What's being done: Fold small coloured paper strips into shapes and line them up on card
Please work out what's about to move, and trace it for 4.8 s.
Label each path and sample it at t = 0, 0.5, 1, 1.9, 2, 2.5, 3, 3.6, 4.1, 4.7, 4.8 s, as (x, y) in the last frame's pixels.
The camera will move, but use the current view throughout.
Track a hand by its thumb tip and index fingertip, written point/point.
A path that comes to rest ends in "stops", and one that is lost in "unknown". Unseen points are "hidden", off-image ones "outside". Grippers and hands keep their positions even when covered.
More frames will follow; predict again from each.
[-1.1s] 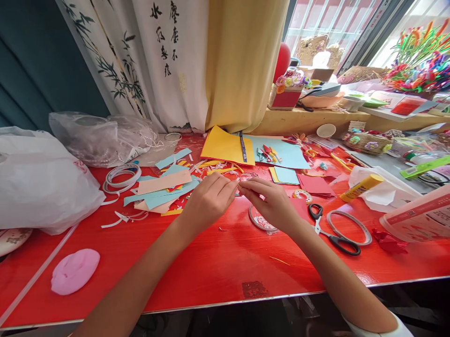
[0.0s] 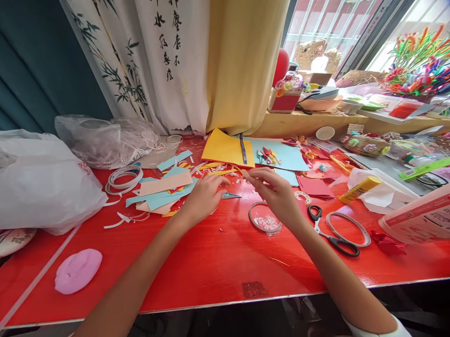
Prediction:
red paper diamond with peach strip: (246, 174) (245, 174) (237, 171) (214, 176) (214, 176) (217, 178) (226, 172) (225, 174) (234, 169) (249, 186) (251, 178)
left hand: (220, 191)/(229, 194) (222, 190)/(230, 195) (226, 190)/(221, 202) (228, 176)/(226, 184) (228, 176)/(225, 184) (231, 179)/(230, 191) (238, 184)/(237, 174) (227, 173)/(233, 179) (235, 176)/(238, 190) (239, 185)/(241, 202) (233, 178)/(240, 185)
right hand: (252, 179)/(245, 179) (259, 174)/(251, 175) (255, 179)/(251, 180) (241, 206)/(234, 215) (241, 206)/(233, 215) (236, 210)/(228, 216) (260, 177)/(259, 175) (249, 187)/(243, 180) (237, 203)/(220, 205) (248, 178)/(244, 182) (257, 172)/(255, 175)

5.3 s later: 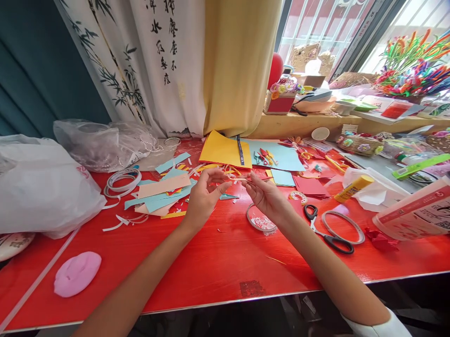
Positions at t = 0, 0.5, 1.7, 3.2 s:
red paper diamond with peach strip: (245, 180) (251, 182) (243, 171) (239, 172)
left hand: (232, 184)/(225, 175) (232, 186)/(227, 177) (241, 201)/(235, 197) (233, 194)/(240, 189)
right hand: (252, 172)/(249, 176) (250, 174)/(245, 178) (242, 184)/(241, 195) (241, 189)/(241, 190)

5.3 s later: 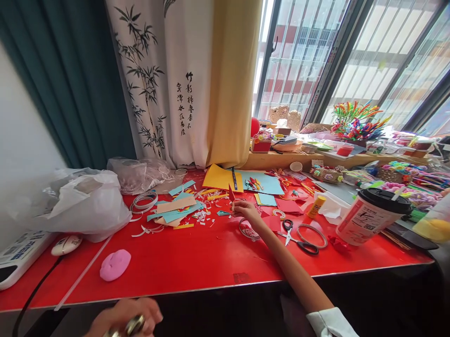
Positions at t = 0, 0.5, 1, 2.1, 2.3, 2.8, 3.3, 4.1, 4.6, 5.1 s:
small shiny gold trinket: hidden (169, 253) (171, 254) (180, 256) (177, 255) (182, 255) (183, 254) (164, 245) stops

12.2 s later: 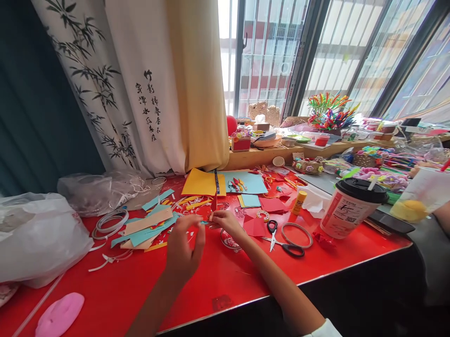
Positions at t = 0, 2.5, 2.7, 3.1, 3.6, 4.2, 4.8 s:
red paper diamond with peach strip: (214, 204) (242, 181) stops
red paper diamond with yellow strip: hidden hidden (252, 166) (207, 184) (200, 185) (205, 186) (204, 188)
left hand: (202, 221)/(199, 210) (202, 212)/(205, 210) (203, 210)/(205, 209) (197, 203)/(197, 198) (206, 211)/(205, 206) (210, 212)/(208, 209) (208, 211)/(207, 211)
right hand: (210, 218)/(211, 220) (270, 176)/(271, 176) (256, 170)/(255, 170) (206, 208)/(202, 207) (212, 200)/(208, 203) (210, 205)/(208, 206) (209, 213)/(209, 207)

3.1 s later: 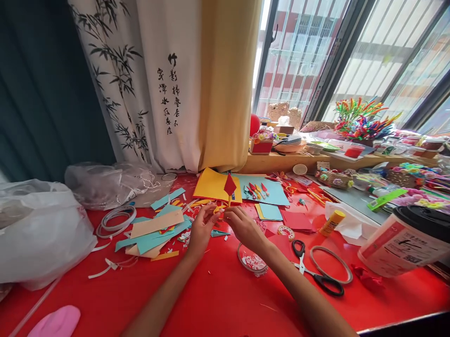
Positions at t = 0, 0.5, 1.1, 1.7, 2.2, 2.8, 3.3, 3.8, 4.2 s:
red paper diamond with yellow strip: (229, 191) (222, 192) (227, 193) (225, 195) (231, 198) (233, 199) (223, 202) stops
left hand: (217, 212)/(216, 206) (227, 223)/(225, 216) (232, 226)/(229, 221) (228, 224)/(226, 222) (228, 230)/(232, 219) (227, 227)/(228, 221) (225, 225)/(230, 221) stops
right hand: (227, 220)/(222, 218) (236, 211)/(230, 214) (232, 217)/(228, 217) (229, 225)/(229, 217) (229, 224)/(225, 227) (227, 224)/(222, 224) (229, 221)/(221, 217) (226, 225)/(218, 218) (227, 225)/(218, 221)

